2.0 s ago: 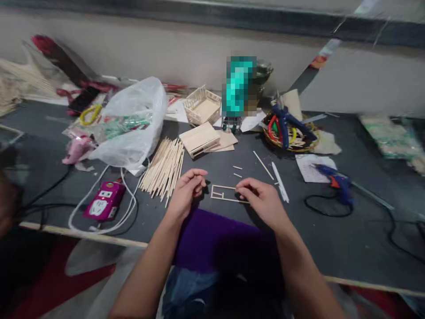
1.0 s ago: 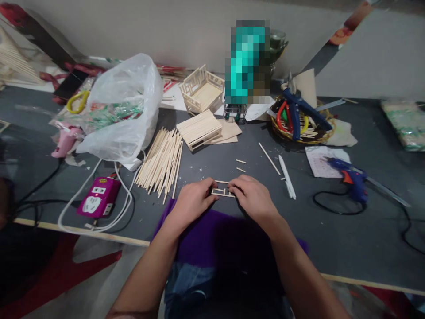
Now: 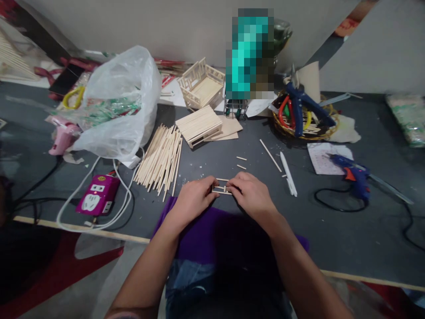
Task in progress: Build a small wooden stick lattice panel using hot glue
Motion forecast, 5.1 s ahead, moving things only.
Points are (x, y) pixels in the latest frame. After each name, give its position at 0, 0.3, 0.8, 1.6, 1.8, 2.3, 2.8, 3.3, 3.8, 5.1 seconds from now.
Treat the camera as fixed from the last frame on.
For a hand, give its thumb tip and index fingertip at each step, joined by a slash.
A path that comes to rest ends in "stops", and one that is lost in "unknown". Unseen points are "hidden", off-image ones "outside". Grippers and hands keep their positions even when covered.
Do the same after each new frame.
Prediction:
rectangular wooden stick frame: (226, 187) (226, 187) (218, 187) (217, 187) (228, 189) (227, 189) (225, 188) (226, 189) stops
left hand: (216, 193)/(216, 189) (216, 192)/(216, 189) (214, 193)/(216, 185) (214, 193)/(216, 185) (219, 192)/(217, 184) (210, 175)/(208, 174) (210, 176)/(209, 175) (177, 159)/(173, 155) (187, 161)/(184, 156) (188, 161)/(185, 156)
right hand: (229, 186)/(227, 190) (229, 186)/(226, 190) (221, 186)/(220, 188) (219, 185)/(219, 189) (235, 179)/(232, 184) (232, 187)/(225, 186) (230, 188)/(224, 188) (239, 192)/(230, 193) (235, 195)/(223, 195) (246, 189)/(234, 190)

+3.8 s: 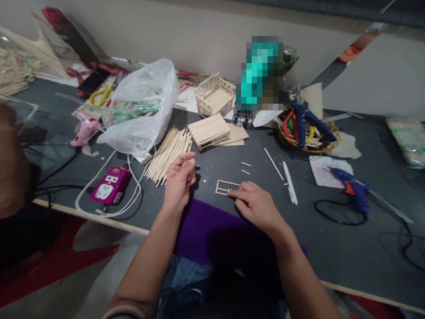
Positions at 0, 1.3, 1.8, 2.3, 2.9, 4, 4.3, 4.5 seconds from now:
rectangular wooden stick frame: (231, 189) (234, 189) (249, 190) (249, 190) (249, 190) (224, 187) stops
tiny wooden stick piece: hidden hidden (226, 192) (240, 209) hidden hidden hidden hidden
tiny wooden stick piece: hidden hidden (223, 196) (238, 210) hidden hidden hidden hidden
left hand: (198, 159)/(195, 155) (199, 159)/(196, 155) (204, 173)/(230, 170) (218, 187)/(244, 184) (215, 197)/(214, 189) (205, 184)/(210, 180) (207, 188)/(214, 183) (209, 190)/(217, 185)
right hand: (238, 197)/(227, 195) (250, 191)/(238, 191) (269, 200)/(264, 202) (244, 213)/(240, 214) (275, 187)/(271, 191) (230, 184)/(229, 189) stops

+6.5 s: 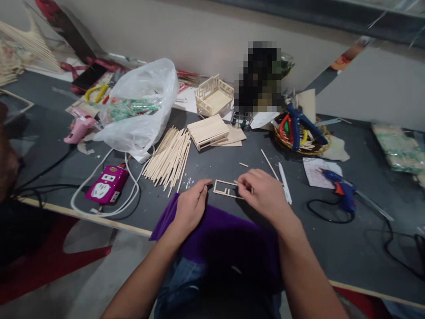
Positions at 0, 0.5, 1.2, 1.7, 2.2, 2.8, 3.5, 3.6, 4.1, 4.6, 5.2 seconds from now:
short wooden stick piece: (250, 171) (250, 171) (250, 171) (255, 193) (251, 194) (247, 195) (247, 195) (247, 195) hidden hidden hidden
left hand: (205, 188)/(211, 182) (233, 204)/(238, 195) (239, 202)/(241, 192) (244, 202)/(243, 191) (245, 202)/(243, 191) (250, 202)/(250, 194) (228, 202)/(238, 194) (236, 221)/(237, 199) (215, 187)/(217, 187) (216, 190)/(216, 185) (222, 189)/(224, 190)
right hand: (239, 184)/(240, 187) (245, 193)/(246, 197) (261, 195)/(257, 200) (259, 196)/(253, 199) (258, 196)/(252, 199) (264, 196)/(258, 198) (239, 217)/(229, 216) (242, 218)/(235, 223) (242, 187)/(239, 190) (246, 186)/(242, 188) (249, 192)/(238, 192)

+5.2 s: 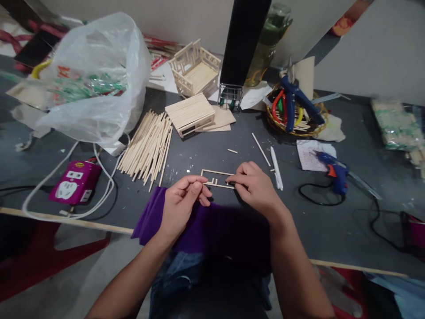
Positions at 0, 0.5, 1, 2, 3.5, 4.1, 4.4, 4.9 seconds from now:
left hand: (203, 181)/(207, 181) (205, 182)/(208, 181) (208, 183)/(212, 180) (217, 182)/(213, 180) (213, 180)/(212, 178) (239, 183)/(233, 164) (238, 185)/(232, 164) (211, 168)/(213, 161)

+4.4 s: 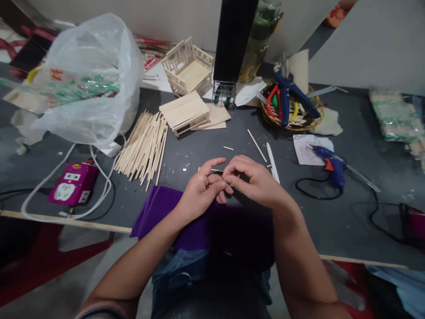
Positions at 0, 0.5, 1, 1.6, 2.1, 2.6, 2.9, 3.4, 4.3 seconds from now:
left hand: (232, 181)/(226, 162) (206, 166)/(207, 159) (207, 169)/(211, 162) (207, 171)/(209, 162) (206, 170)/(208, 162) (194, 160)/(200, 158) (203, 177)/(204, 161) (202, 183)/(205, 168) unknown
right hand: (227, 176)/(226, 182) (227, 171)/(227, 177) (225, 174)/(227, 180) (233, 175)/(225, 179) (234, 175)/(226, 179) (245, 168)/(236, 169) (239, 183)/(237, 170) (237, 184)/(235, 172) (197, 218)/(185, 184)

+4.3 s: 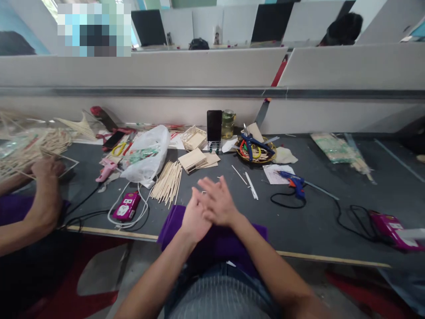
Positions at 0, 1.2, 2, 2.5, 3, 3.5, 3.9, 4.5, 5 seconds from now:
right hand: (202, 207)/(196, 191) (231, 189)/(227, 191) (228, 195)/(227, 198) (225, 193)/(224, 197) (219, 189)/(217, 192) (221, 186)/(219, 188) (219, 186)/(219, 190) (222, 184)/(220, 184) (220, 193)/(214, 186)

